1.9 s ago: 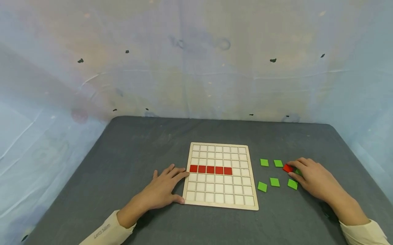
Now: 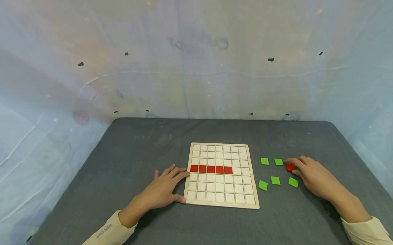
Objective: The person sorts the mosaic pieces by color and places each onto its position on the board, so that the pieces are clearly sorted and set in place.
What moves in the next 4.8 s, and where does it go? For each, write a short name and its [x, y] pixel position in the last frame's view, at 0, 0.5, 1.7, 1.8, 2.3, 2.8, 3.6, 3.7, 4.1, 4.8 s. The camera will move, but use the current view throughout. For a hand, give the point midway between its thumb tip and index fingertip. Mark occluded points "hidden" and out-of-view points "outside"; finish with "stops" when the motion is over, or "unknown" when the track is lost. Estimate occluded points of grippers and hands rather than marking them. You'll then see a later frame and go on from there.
red square mosaic tile: [290, 167] [290, 167] [283, 169] [282, 169] [277, 170] [273, 169] [263, 172] [262, 172] [257, 172] [250, 171]
right hand: [287, 169] [287, 169] [279, 170] [278, 170] [273, 171] [270, 171] [258, 173] [257, 173] [252, 173] [245, 173]

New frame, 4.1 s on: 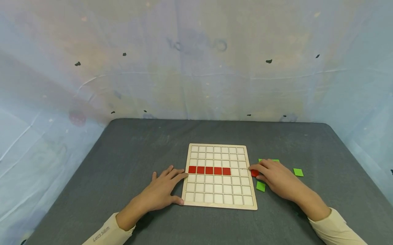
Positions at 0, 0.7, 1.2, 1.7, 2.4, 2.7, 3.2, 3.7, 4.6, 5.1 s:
red square mosaic tile: [255, 173] [248, 172] [247, 172] [246, 172] [236, 170] stops
right hand: [250, 174] [244, 174] [243, 174] [242, 174] [232, 172] [233, 173] [232, 173] [232, 174] [234, 173] [254, 182]

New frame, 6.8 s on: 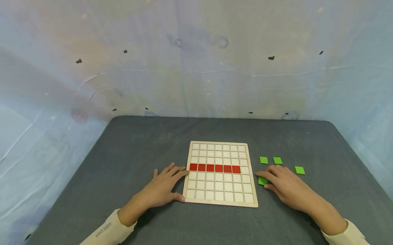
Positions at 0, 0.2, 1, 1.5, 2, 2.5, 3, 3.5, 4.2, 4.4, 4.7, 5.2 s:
green square mosaic tile: [263, 181] [263, 181] [262, 180] [262, 180] [258, 179] [250, 179] [233, 169] [213, 166] [211, 169] [207, 171] [201, 171] [194, 174]
right hand: [258, 182] [258, 182] [257, 182] [256, 182] [253, 182] [246, 181] [229, 171] [209, 168] [207, 172] [203, 174] [196, 174] [189, 175]

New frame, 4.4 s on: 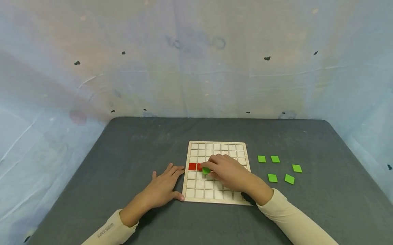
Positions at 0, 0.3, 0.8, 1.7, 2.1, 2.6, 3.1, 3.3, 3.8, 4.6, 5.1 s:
green square mosaic tile: [206, 170] [200, 170] [193, 174] stops
right hand: [202, 174] [195, 173] [188, 175] [190, 176] [189, 177] [209, 175] [260, 179] [270, 181] [273, 182] stops

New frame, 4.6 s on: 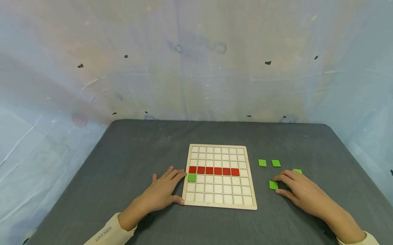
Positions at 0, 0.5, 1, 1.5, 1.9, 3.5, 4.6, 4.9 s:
green square mosaic tile: [273, 185] [275, 186] [276, 183] [271, 181] [264, 181] [229, 184] [205, 174] [200, 175]
right hand: [272, 189] [273, 189] [274, 185] [267, 182] [260, 183] [225, 186] [202, 176] [197, 178]

